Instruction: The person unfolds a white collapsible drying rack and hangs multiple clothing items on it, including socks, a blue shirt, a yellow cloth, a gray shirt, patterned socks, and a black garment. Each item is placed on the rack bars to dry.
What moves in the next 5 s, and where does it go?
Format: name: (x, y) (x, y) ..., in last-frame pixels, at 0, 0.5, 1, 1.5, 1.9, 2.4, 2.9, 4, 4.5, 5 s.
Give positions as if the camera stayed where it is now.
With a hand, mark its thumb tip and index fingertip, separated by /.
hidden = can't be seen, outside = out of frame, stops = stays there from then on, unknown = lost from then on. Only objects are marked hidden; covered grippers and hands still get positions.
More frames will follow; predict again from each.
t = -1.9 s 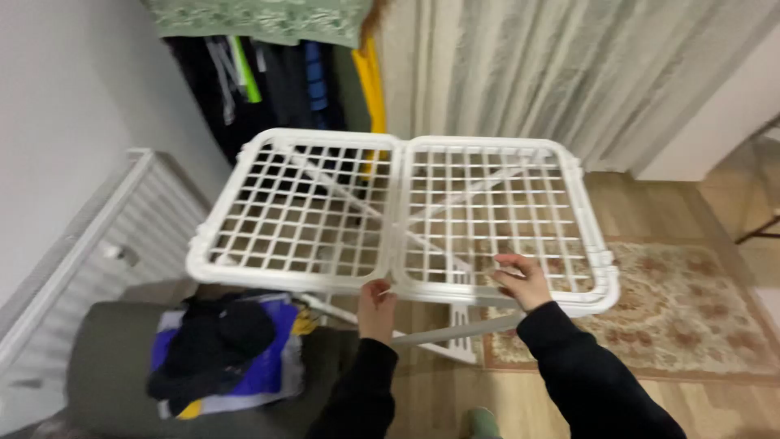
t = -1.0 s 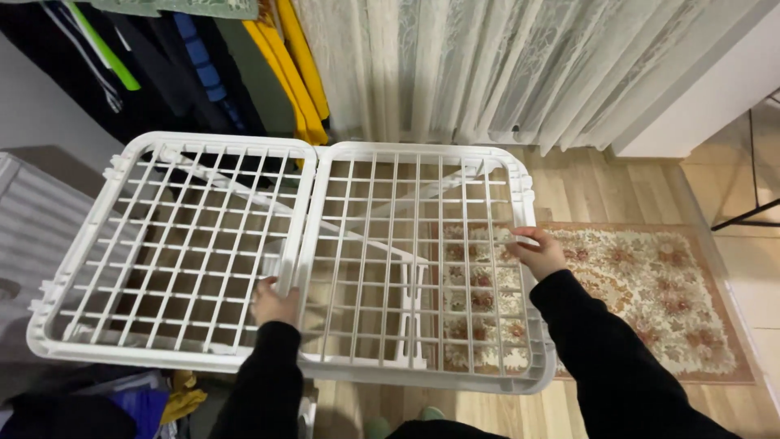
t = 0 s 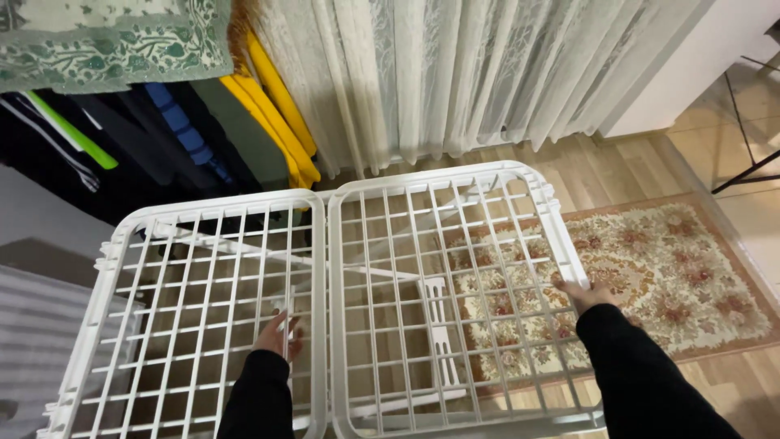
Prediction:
white folding drying rack: (327, 299) (308, 303) (304, 301) (317, 288) (331, 281) (336, 271) (332, 275) (368, 261) (356, 298) (301, 397)
left hand: (288, 309)/(285, 313) (258, 316)/(266, 310) (250, 316)/(262, 312) (264, 307)/(263, 309) (286, 288)/(296, 284) (295, 272)/(308, 273) (308, 286)/(304, 289) (351, 412)/(341, 389) (316, 406)/(296, 380) outside
right hand: (556, 283)/(583, 290) (547, 279)/(576, 288) (569, 267)/(595, 277) (604, 257)/(630, 271) (605, 251)/(633, 257) (566, 241)/(598, 250) (547, 249)/(574, 261) (403, 310)/(401, 286) (384, 301)/(380, 277) (237, 305)/(219, 280)

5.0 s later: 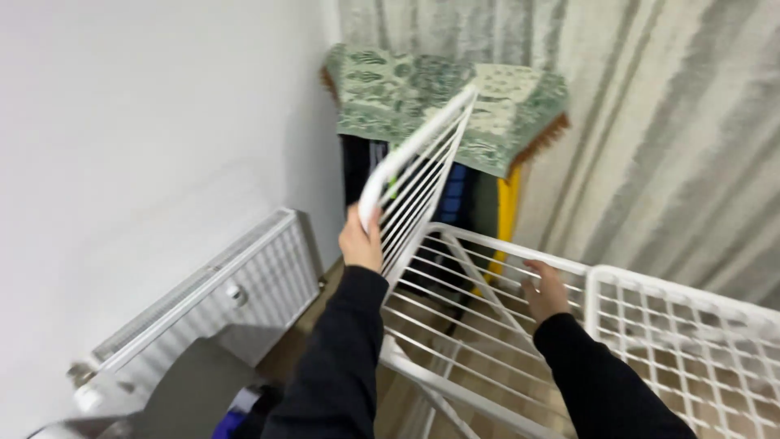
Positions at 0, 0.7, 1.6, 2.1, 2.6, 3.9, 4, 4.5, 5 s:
white folding drying rack: (573, 354) (560, 324) (583, 350) (602, 353) (576, 348) (572, 331) (574, 330) (590, 338) (590, 338)
left hand: (375, 213)/(365, 206) (305, 286)/(292, 289) (491, 316)/(494, 313) (593, 380)/(596, 373) (617, 373)/(620, 365) (762, 400)/(768, 393) (760, 402)/(765, 393) (744, 393)/(748, 384) (483, 374)/(481, 362)
right hand: (525, 281)/(527, 259) (499, 304)/(501, 288) (641, 393)/(655, 379) outside outside outside outside outside (575, 366)/(580, 344)

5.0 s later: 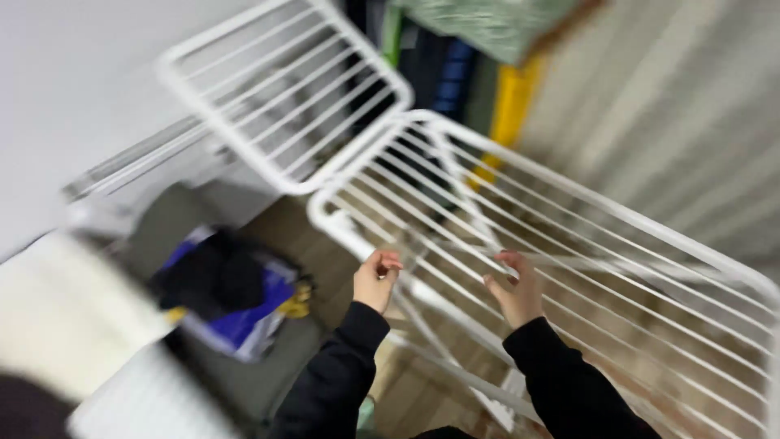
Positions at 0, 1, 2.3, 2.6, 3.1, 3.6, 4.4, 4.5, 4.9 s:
black garment: (217, 274) (262, 247) (543, 255) (526, 214) (485, 226) (493, 143) (486, 122) stops
left hand: (396, 270)/(398, 258) (280, 234)/(284, 228) (520, 204)/(519, 212) (511, 219)/(503, 215) (470, 197)/(462, 202) (440, 147)/(438, 145) (442, 104)/(441, 99) (443, 104)/(442, 99) (450, 94)/(446, 90)
right hand: (484, 278)/(498, 260) (269, 255)/(270, 216) (545, 179)/(541, 172) (552, 197)/(568, 224) (525, 166)/(531, 167) (535, 151)/(542, 149) (550, 136)/(554, 133) stops

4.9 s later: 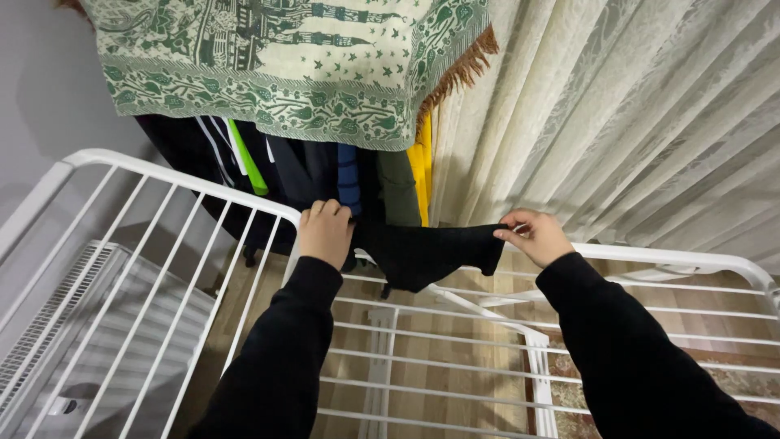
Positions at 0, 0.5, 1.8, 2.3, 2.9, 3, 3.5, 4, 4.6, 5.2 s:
black garment: (423, 254) (413, 294) (410, 271) (389, 249) stops
dark patterned sock: hidden hidden hidden outside outside outside outside outside (567, 263) (530, 203)
left hand: (352, 226)/(345, 222) (352, 285)/(353, 273) (385, 269)/(384, 259) outside outside outside outside outside/(458, 397) (533, 302)/(528, 288) (557, 230)/(520, 206)
right hand: (499, 235)/(501, 226) (480, 277)/(481, 270) (434, 273)/(432, 258) outside/(310, 435) outside outside outside (467, 414)/(455, 397) (581, 255)/(577, 238) (532, 233)/(522, 211)

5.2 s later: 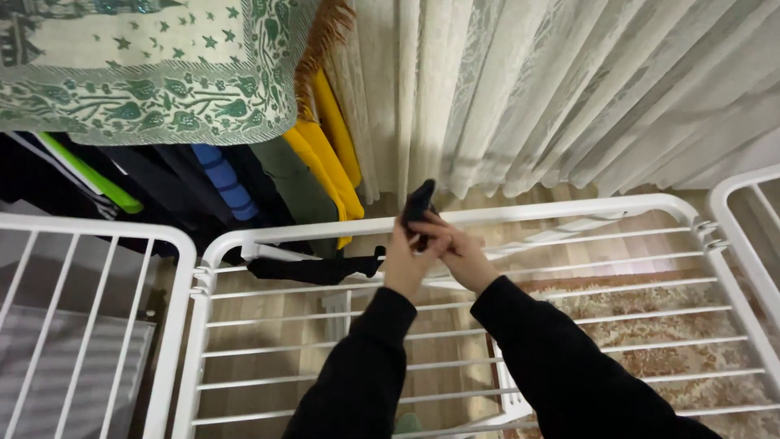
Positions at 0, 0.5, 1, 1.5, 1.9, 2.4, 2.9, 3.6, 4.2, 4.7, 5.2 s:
dark patterned sock: (418, 213) (413, 238) (398, 246) (402, 252) (405, 258) (403, 260) (382, 246) stops
left hand: (450, 241)/(413, 214) (413, 216)/(403, 223) (402, 231)/(401, 223) (406, 242)/(402, 242) (392, 238)/(391, 233) (388, 258)/(387, 252) outside outside outside outside outside
right hand: (429, 245)/(413, 223) (419, 268)/(427, 260) (418, 268)/(423, 257) (412, 263)/(404, 246) (422, 253)/(420, 247) (406, 273)/(404, 250) (342, 423)/(331, 402) outside outside outside outside

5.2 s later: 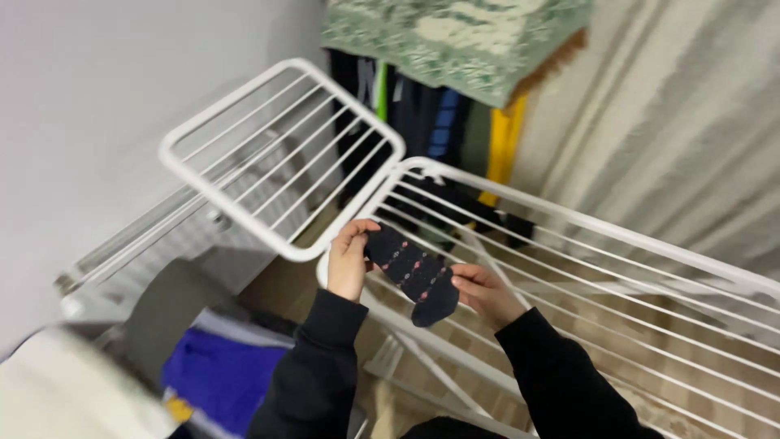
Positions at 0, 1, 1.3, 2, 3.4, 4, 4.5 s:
dark patterned sock: (412, 272) (611, 269) (608, 236) (571, 213) (576, 223) (560, 221) (549, 243)
left hand: (362, 234)/(374, 230) (612, 200)/(599, 198) (621, 179)/(610, 175) (576, 139)/(569, 134) (554, 247)/(547, 246) (538, 227)/(538, 230) (548, 240)/(546, 237)
right hand: (449, 280)/(443, 271) (589, 286)/(577, 274) (548, 302)/(554, 272) (601, 275)/(599, 277) (585, 213)/(590, 210) (565, 221)/(569, 221) (557, 244)/(561, 230)

